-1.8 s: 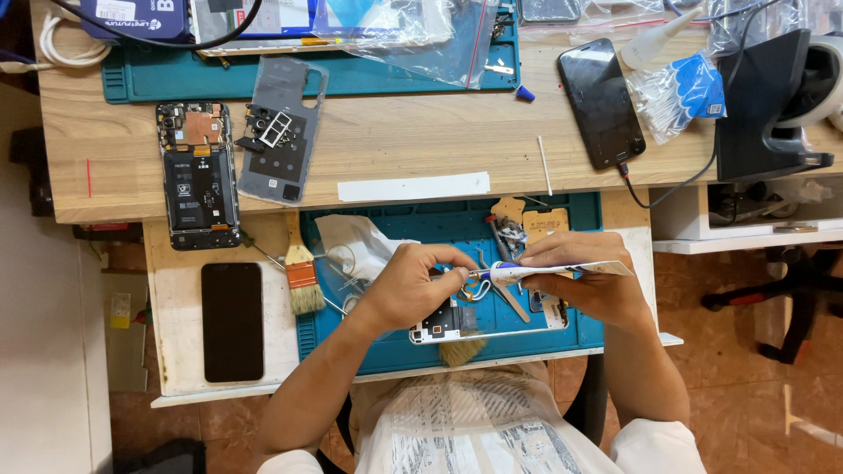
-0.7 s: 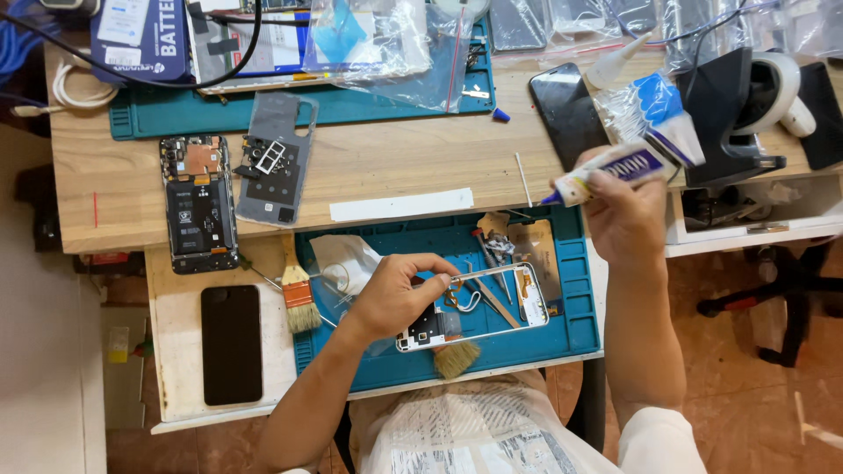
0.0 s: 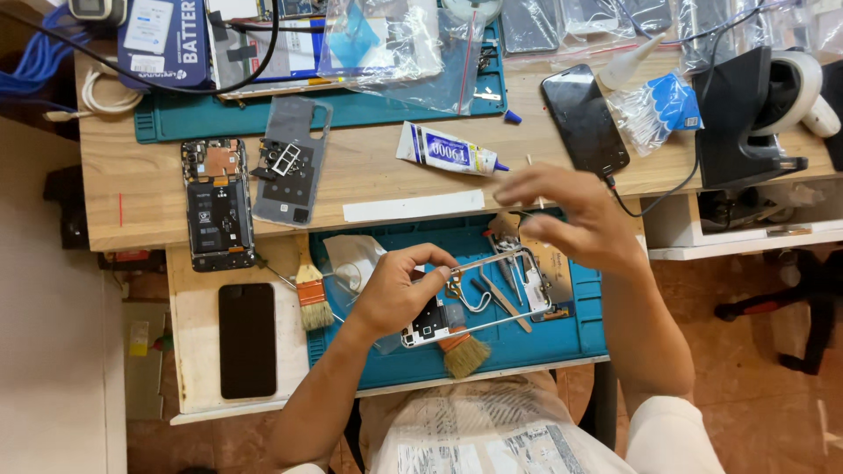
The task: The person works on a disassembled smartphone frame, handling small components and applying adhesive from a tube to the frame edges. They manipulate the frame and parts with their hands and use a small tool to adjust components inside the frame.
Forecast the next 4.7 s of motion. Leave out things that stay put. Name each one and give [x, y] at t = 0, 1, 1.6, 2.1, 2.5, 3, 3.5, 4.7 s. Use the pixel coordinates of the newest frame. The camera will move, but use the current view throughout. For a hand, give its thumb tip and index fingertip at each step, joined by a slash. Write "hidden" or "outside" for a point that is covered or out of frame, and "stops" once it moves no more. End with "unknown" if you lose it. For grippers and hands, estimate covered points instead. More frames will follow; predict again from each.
silver smartphone frame: [474, 299] [472, 257] [480, 179] stops
small blue glue cap: [512, 117] [514, 118] [533, 173] [534, 172] [532, 171] [531, 170] [532, 171] hidden
left hand: [443, 273]/[457, 269] [440, 228]/[450, 209] [460, 164]/[463, 130] stops
right hand: [523, 229]/[497, 204] [507, 125]/[514, 112] [526, 177]/[526, 169] stops

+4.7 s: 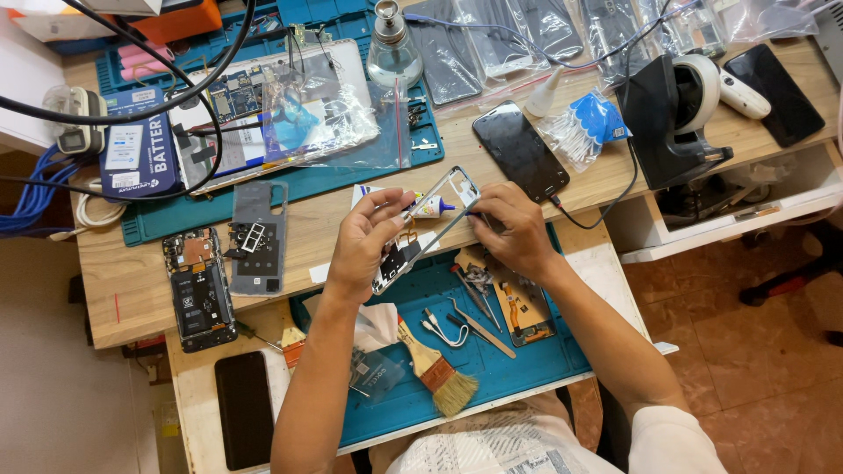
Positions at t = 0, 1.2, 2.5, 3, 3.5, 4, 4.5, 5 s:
silver smartphone frame: [424, 232] [425, 232] [382, 205] [366, 260] [352, 255] stops
white and blue T9000 glue tube: [404, 204] [404, 204] [404, 204] [404, 204] [404, 204] [404, 204] [443, 183] [440, 285]
small blue glue cap: hidden hidden [487, 205] [485, 203] [485, 203] [487, 203] [512, 204] [500, 290]
left hand: [403, 221]/[401, 191] [404, 220]/[404, 188] [347, 198]/[354, 188] [340, 239]/[350, 229] [340, 231]/[345, 228] [411, 231]/[412, 191] [463, 200]/[462, 167] [465, 288]/[457, 265]
right hand: [471, 214]/[470, 210] [472, 208]/[470, 208] [486, 206]/[495, 208] [486, 206]/[495, 206] [486, 206]/[495, 204] [488, 207]/[495, 203] [512, 206]/[511, 196] [515, 291]/[502, 279]

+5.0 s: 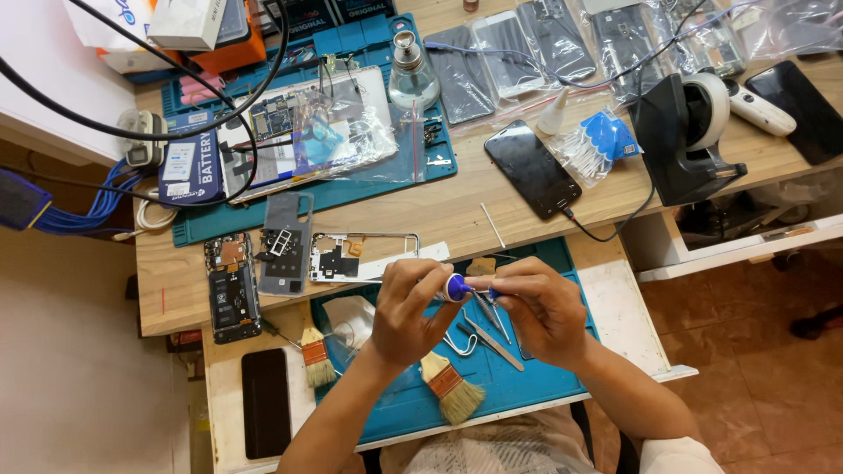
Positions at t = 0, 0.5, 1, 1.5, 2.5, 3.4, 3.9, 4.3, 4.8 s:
silver smartphone frame: [365, 258] [365, 258] [365, 258] [365, 258] [365, 258] [357, 261] [417, 290] [443, 281] [481, 306]
white and blue T9000 glue tube: [441, 288] [437, 293] [434, 294] [438, 295] [428, 188] [423, 196] stops
small blue glue cap: [494, 294] [481, 293] [473, 294] [463, 294] [477, 179] stops
left hand: [465, 293]/[455, 269] [461, 297]/[448, 276] [457, 299]/[446, 279] [454, 298]/[456, 282] [337, 279]/[331, 263] [348, 234]/[345, 233] [391, 269]/[399, 266] [404, 271]/[415, 264] [435, 294]/[447, 288]
right hand: [508, 295]/[494, 283] [493, 296]/[482, 284] [483, 297]/[475, 287] [468, 298]/[457, 289] [475, 174]/[486, 188] [393, 232]/[396, 230] [440, 237]/[438, 241] [511, 321]/[523, 295] [462, 293]/[458, 293]

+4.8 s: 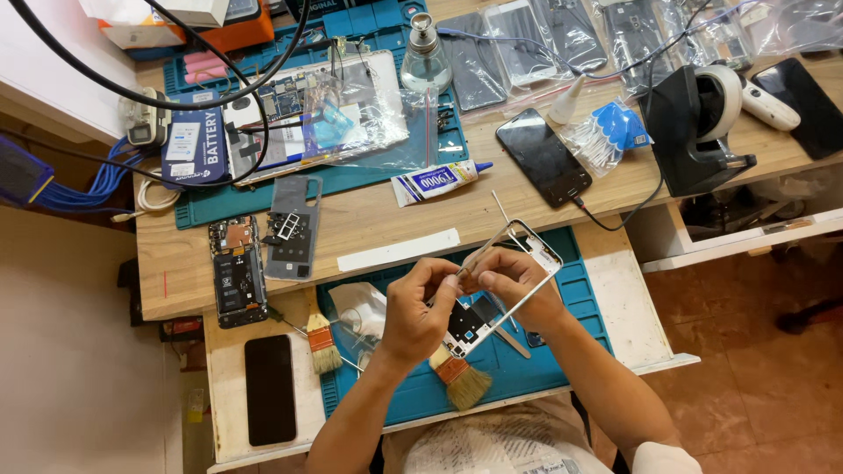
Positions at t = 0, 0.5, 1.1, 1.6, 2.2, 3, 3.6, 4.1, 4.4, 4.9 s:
silver smartphone frame: [497, 290] [500, 290] [500, 293] [490, 301] [489, 311] [495, 316] [497, 317] [489, 313] [485, 312] [481, 315]
left hand: [450, 277]/[462, 272] [456, 280]/[469, 267] [464, 277]/[472, 274] [454, 279]/[459, 288] [454, 285]/[462, 299] [460, 294]/[472, 308] [460, 303]/[466, 305] [455, 292]/[466, 304] [453, 292]/[464, 304] [450, 295]/[461, 310]
right hand: [476, 277]/[471, 278] [461, 284]/[464, 287] [468, 281]/[470, 285] [501, 254]/[490, 258] [471, 293]/[464, 281] [474, 295]/[469, 289] [472, 296]/[468, 291] [466, 288]/[466, 287] [464, 290]/[464, 287] [459, 293]/[460, 292]

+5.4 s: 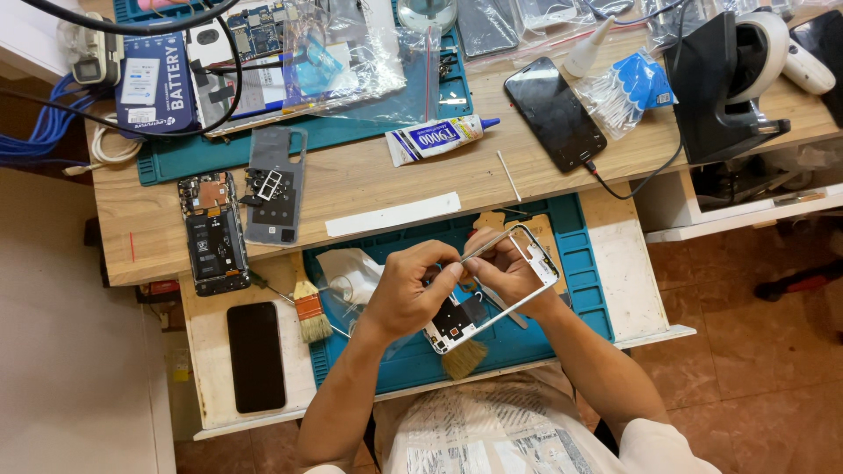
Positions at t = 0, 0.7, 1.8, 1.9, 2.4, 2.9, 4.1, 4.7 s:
left hand: [458, 262]/[468, 269] [457, 267]/[458, 277] [451, 275]/[462, 283] [450, 273]/[461, 281] [446, 274]/[461, 279] [439, 270]/[456, 265] [456, 267]/[464, 267] [453, 266]/[463, 262]

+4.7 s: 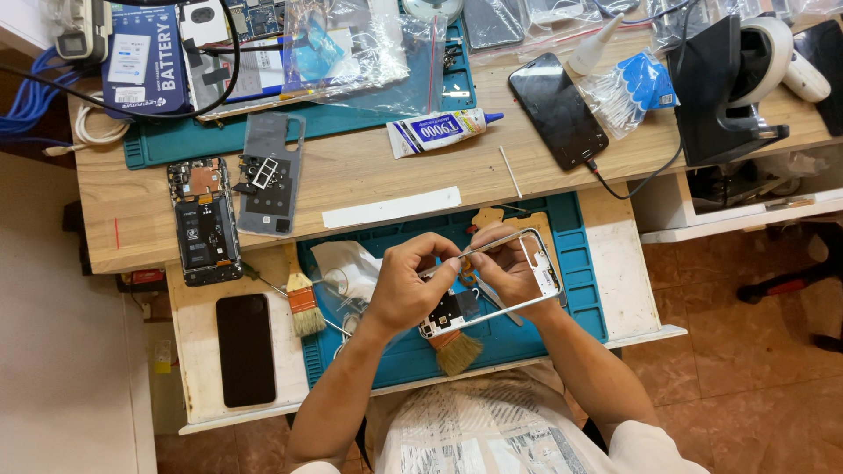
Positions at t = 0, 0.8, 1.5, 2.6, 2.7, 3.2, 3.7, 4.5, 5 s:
left hand: [455, 261]/[465, 258] [446, 252]/[458, 255] [450, 259]/[461, 257] [429, 245]/[445, 244] [441, 250]/[450, 245] [446, 251]/[453, 250] [454, 255]/[457, 255] [448, 252]/[450, 253] [442, 254]/[444, 256]
right hand: [473, 253]/[475, 243] [471, 255]/[475, 246] [471, 255]/[475, 246] [489, 244]/[492, 237] [490, 243]/[494, 236] [489, 248]/[497, 240] [494, 246]/[501, 241] [492, 247]/[494, 235] [606, 200]/[580, 208]

